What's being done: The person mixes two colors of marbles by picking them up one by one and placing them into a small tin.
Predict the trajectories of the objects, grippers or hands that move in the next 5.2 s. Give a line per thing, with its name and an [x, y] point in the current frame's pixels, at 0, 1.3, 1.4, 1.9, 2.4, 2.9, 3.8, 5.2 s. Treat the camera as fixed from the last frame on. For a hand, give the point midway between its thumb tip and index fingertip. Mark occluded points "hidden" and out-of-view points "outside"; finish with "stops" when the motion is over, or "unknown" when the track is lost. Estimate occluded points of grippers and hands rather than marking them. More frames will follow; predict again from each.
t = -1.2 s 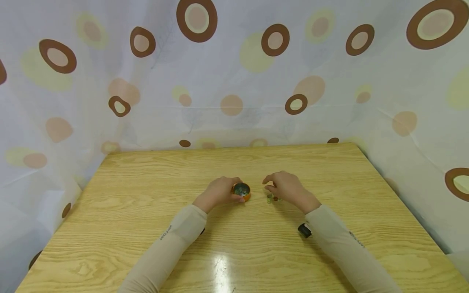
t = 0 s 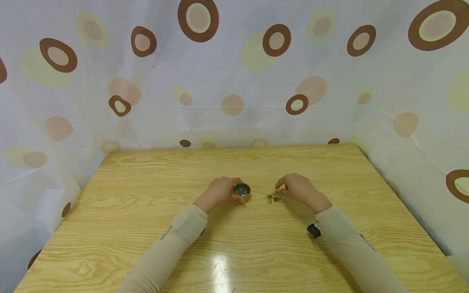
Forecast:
clear green glass marble: [278, 195] [277, 191] [277, 189] [262, 185] [249, 186] hidden hidden hidden
right hand: [281, 188] [279, 188] [279, 187] [266, 184] [253, 186] [247, 186] [263, 177] [313, 151]

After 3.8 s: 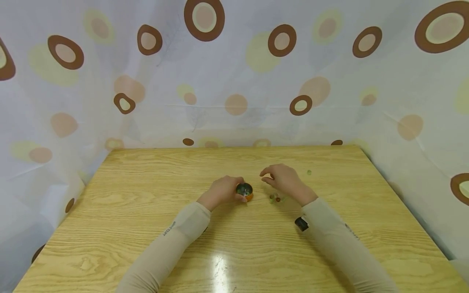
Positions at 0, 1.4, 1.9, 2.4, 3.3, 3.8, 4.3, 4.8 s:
pale green glass marble: [309, 173] [309, 173] [308, 151] [314, 151] [317, 151] [308, 155] [293, 159] [272, 170]
right hand: [266, 177] [316, 152] [314, 154] [319, 154] [315, 153] [305, 156] [291, 163] [273, 173]

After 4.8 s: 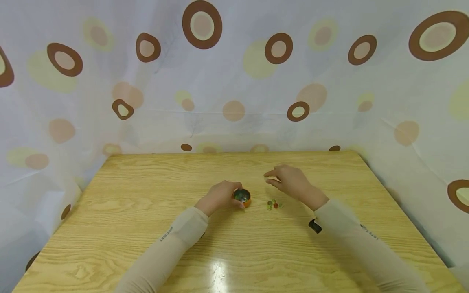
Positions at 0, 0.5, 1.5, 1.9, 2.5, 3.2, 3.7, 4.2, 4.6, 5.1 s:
pale green glass marble: [265, 177] [253, 186] hidden hidden hidden hidden hidden hidden hidden hidden
pale green glass marble: [280, 205] [280, 205] [280, 205] [280, 205] [280, 205] [280, 205] [280, 205] [281, 206] [281, 205] [272, 197]
right hand: [270, 178] [259, 187] [250, 195] [250, 195] [258, 190] [272, 192] [283, 199] [284, 205] [284, 205] [276, 197]

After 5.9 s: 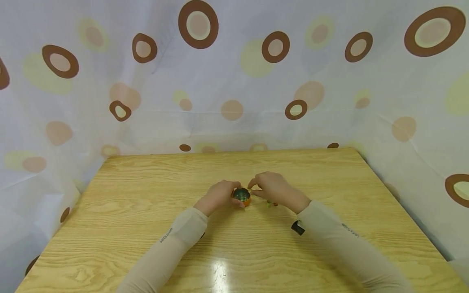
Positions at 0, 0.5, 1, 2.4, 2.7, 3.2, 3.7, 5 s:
clear yellowish glass marble: [273, 200] [273, 200] [273, 200] [273, 200] [273, 199] [273, 198] [271, 194] [246, 191]
right hand: [255, 190] [251, 191] [253, 190] [276, 195] [276, 197] [276, 195] [275, 191] [251, 190]

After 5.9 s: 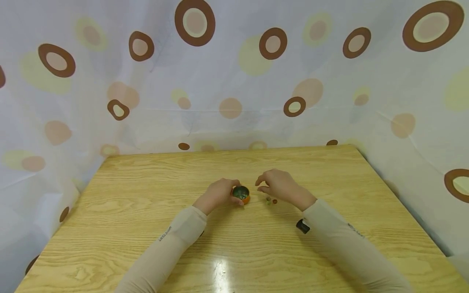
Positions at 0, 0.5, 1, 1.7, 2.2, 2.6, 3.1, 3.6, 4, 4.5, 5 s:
red glass marble: [275, 201] [275, 201] [275, 200] [275, 200] [269, 193] [260, 188] [252, 189] [247, 190] hidden hidden hidden
right hand: [262, 187] [275, 193] [278, 200] [279, 199] [273, 193] [264, 189] [257, 189] [252, 190] [250, 189] [262, 188] [272, 193]

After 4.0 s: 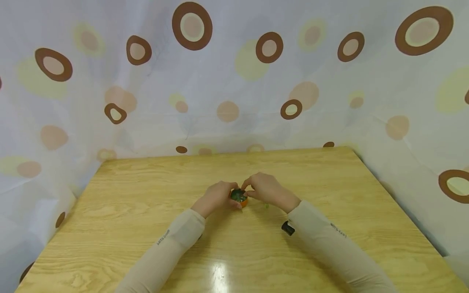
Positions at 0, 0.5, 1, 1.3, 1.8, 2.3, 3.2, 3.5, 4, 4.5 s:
dark green glass marble: [266, 201] [266, 201] [266, 201] [265, 200] [266, 198] [265, 196] [251, 191] [245, 192] [244, 192] hidden
right hand: [248, 191] [260, 190] [270, 195] [270, 197] [270, 197] [268, 195] [255, 191] [250, 192] [250, 190] [256, 188]

